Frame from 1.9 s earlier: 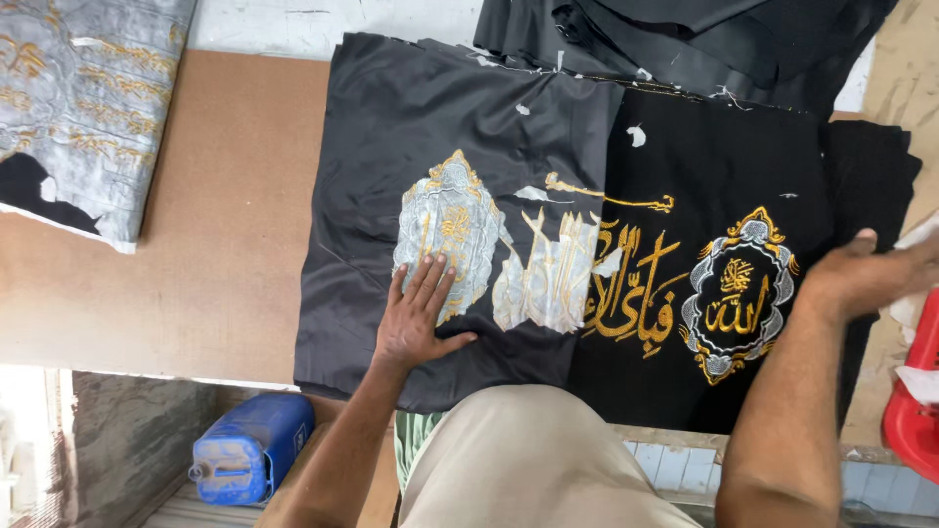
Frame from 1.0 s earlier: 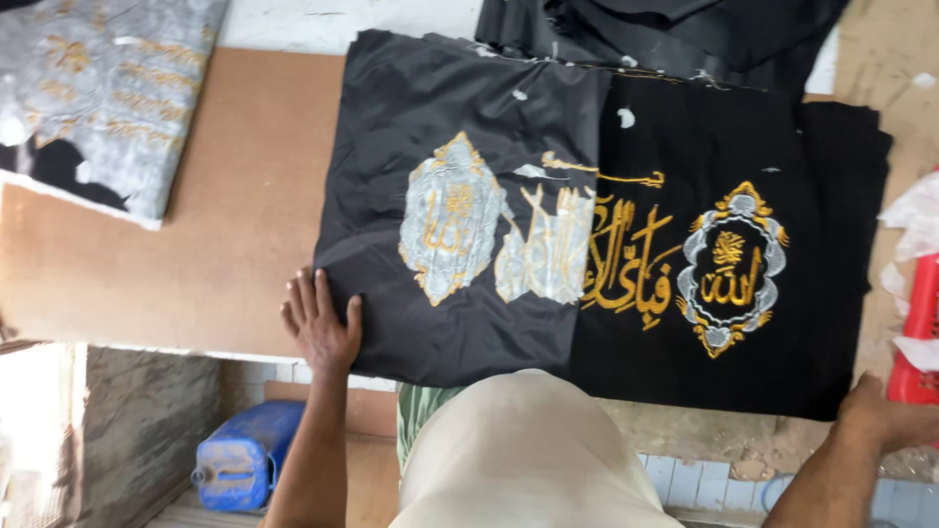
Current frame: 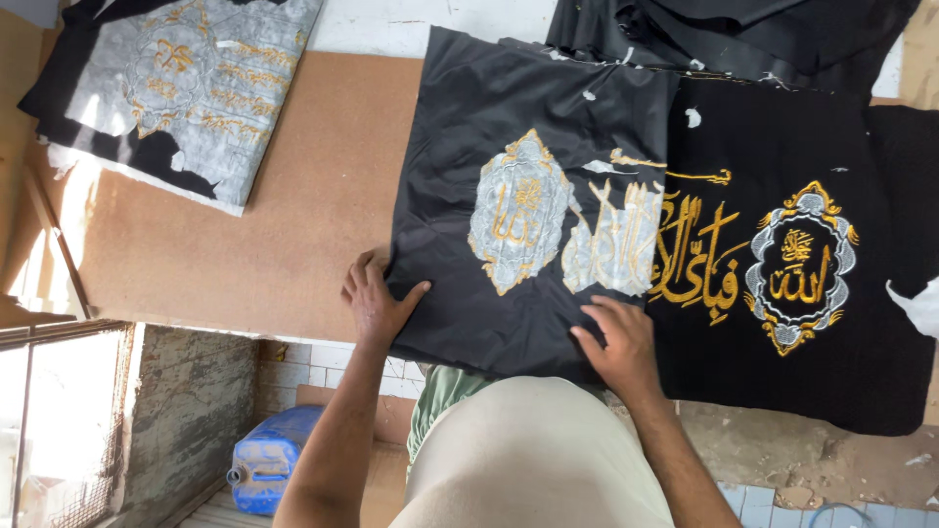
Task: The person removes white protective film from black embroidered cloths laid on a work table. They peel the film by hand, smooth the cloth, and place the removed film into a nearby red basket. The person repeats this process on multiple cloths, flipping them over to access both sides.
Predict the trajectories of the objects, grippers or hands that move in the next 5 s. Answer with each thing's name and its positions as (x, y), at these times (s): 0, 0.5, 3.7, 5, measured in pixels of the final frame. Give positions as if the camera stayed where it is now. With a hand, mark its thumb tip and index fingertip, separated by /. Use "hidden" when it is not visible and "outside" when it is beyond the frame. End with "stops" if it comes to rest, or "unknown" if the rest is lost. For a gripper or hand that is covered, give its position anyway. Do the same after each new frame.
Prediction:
black cloth stack with large gold calligraphy: (653, 235) (599, 231) (549, 229) (577, 241)
crumpled white film scrap: (918, 308) (918, 308) (814, 324) outside
left hand: (429, 283)/(385, 260) (377, 296)/(374, 306) (477, 294)/(444, 256) (683, 397)/(671, 320)
right hand: (577, 331)/(588, 309) (404, 363)/(409, 320) (830, 367)/outside outside

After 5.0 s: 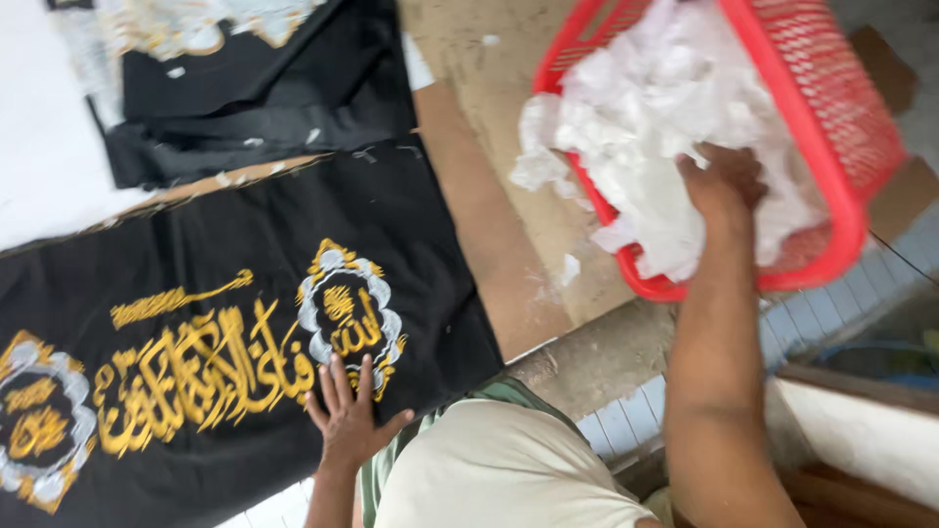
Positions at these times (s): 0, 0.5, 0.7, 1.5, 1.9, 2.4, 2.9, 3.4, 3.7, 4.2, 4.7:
black cloth stack with large gold calligraphy: (205, 359) (272, 332) (282, 318) (335, 274) (310, 298) (306, 313) (368, 281) (276, 298) (269, 301) (271, 304) (264, 299)
left hand: (413, 414)/(364, 357) (394, 409)/(354, 359) (362, 400)/(330, 363) outside outside outside outside/(16, 522) outside outside outside/(41, 527) (83, 522)/(104, 505)
right hand: (675, 157)/(697, 141) (479, 323)/(495, 282) (479, 325)/(527, 278) (428, 334)/(494, 319) (441, 359)/(469, 347) (447, 401)/(462, 367) (416, 343)/(416, 288) outside outside (253, 458)/(268, 433) (246, 469)/(253, 427)

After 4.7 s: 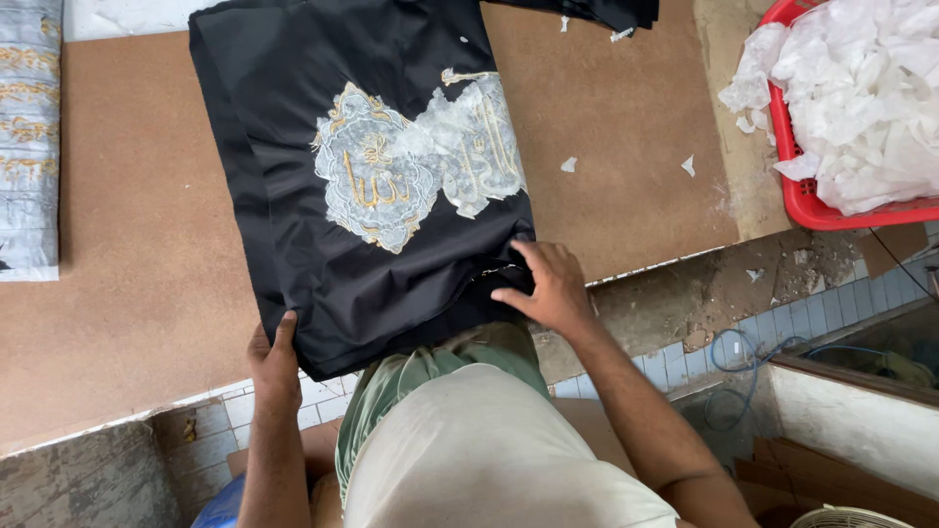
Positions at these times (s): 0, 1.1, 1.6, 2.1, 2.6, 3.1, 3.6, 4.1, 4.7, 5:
black cloth stack with large gold calligraphy: (374, 176) (380, 190) (450, 202) (758, 182) outside outside stops
black cloth stack with rows of gold script: (29, 139) (29, 139) (29, 139) (29, 139) (29, 139) (29, 139) (29, 139) outside (301, 196) (434, 189)
left hand: (289, 313)/(295, 308) (299, 318)/(239, 310) (284, 266)/(257, 229) (443, 255)/(430, 240) (321, 322)/(316, 329) (312, 376)/(308, 379) (122, 225)/(82, 215) (24, 208)/(25, 201) (436, 274)/(428, 245) (451, 222)/(419, 177)
right hand: (502, 284)/(519, 245) (528, 264)/(533, 255) (650, 216)/(619, 193) outside outside (452, 285)/(419, 259) (542, 218)/(571, 189) (513, 249)/(535, 242) (440, 212)/(443, 206) (539, 203)/(549, 194)

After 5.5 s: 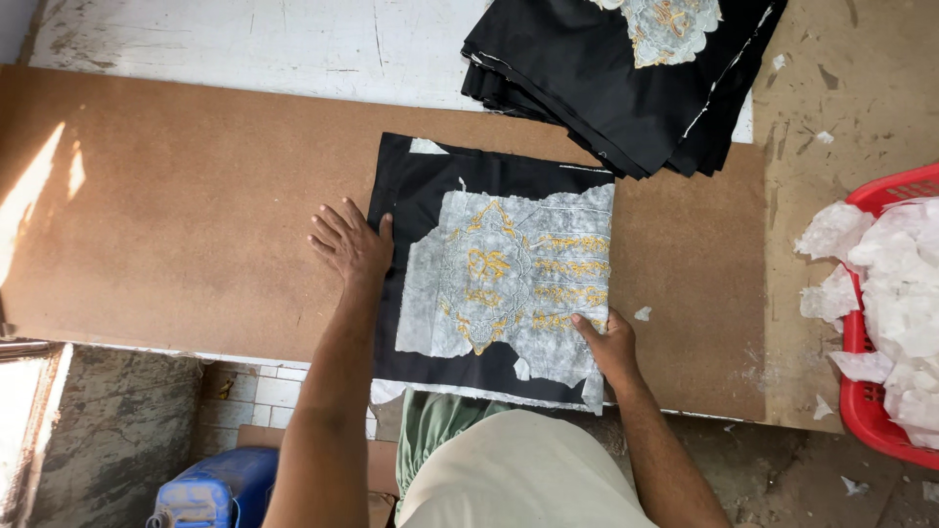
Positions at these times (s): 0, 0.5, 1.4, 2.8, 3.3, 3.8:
black cloth stack with rows of gold script: (496, 271) (490, 271) (465, 265) (440, 266) (455, 262) (465, 263)
left hand: (394, 209)/(345, 188) (455, 311)/(433, 270) (360, 312)/(352, 304) (366, 326)/(383, 330) (373, 324)/(388, 335) (364, 317)/(384, 326)
right hand: (573, 314)/(578, 307) (575, 320)/(583, 315) (469, 367)/(483, 336) (381, 360)/(398, 328) (402, 349)/(410, 335) (455, 319)/(462, 303)

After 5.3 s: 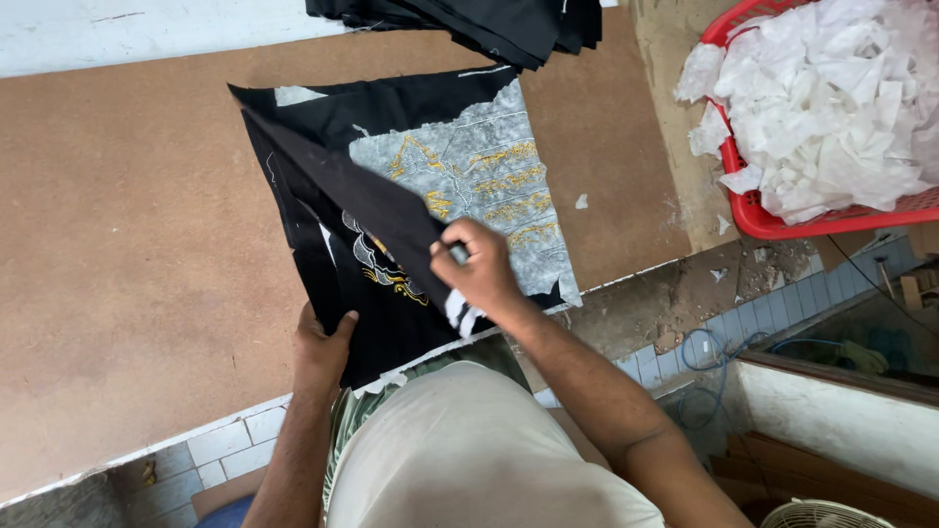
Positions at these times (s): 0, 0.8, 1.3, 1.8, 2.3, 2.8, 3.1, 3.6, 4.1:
black cloth stack with rows of gold script: (411, 220) (394, 213) (400, 200) (406, 204) (404, 208) (429, 196) (425, 203) (419, 201) (363, 215)
left hand: (354, 311)/(333, 292) (174, 343)/(144, 345) (172, 319)/(144, 321) (154, 312)/(126, 308) (165, 331)/(147, 343) (169, 352)/(169, 358) (145, 393)/(153, 371) (147, 388)/(140, 363) (189, 346)/(157, 337)
right hand: (434, 248)/(449, 248) (657, 233)/(661, 243) (648, 242)/(653, 234) (656, 258)/(667, 250) (643, 258)/(652, 262) (635, 248)/(680, 234) (431, 250)/(431, 240) (194, 359)/(216, 343) (192, 390)/(198, 359)

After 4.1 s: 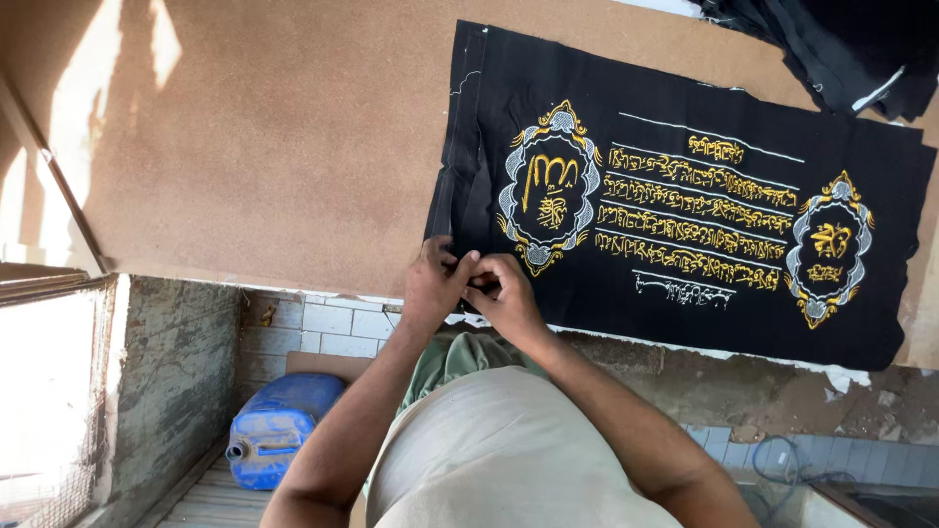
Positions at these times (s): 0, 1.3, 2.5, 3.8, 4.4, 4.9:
black cloth stack with rows of gold script: (687, 213) (645, 202) (625, 188) (607, 185) (602, 183) (596, 179)
left hand: (473, 254)/(448, 235) (441, 253)/(446, 249) (462, 258)/(444, 239) (447, 278)/(434, 284) (438, 277)/(431, 282) (430, 279)/(427, 279)
right hand: (464, 289)/(478, 267) (497, 262)/(496, 257) (487, 208)/(473, 193) (461, 44)/(470, 37) (472, 26)/(483, 30) (454, 27)/(458, 25)

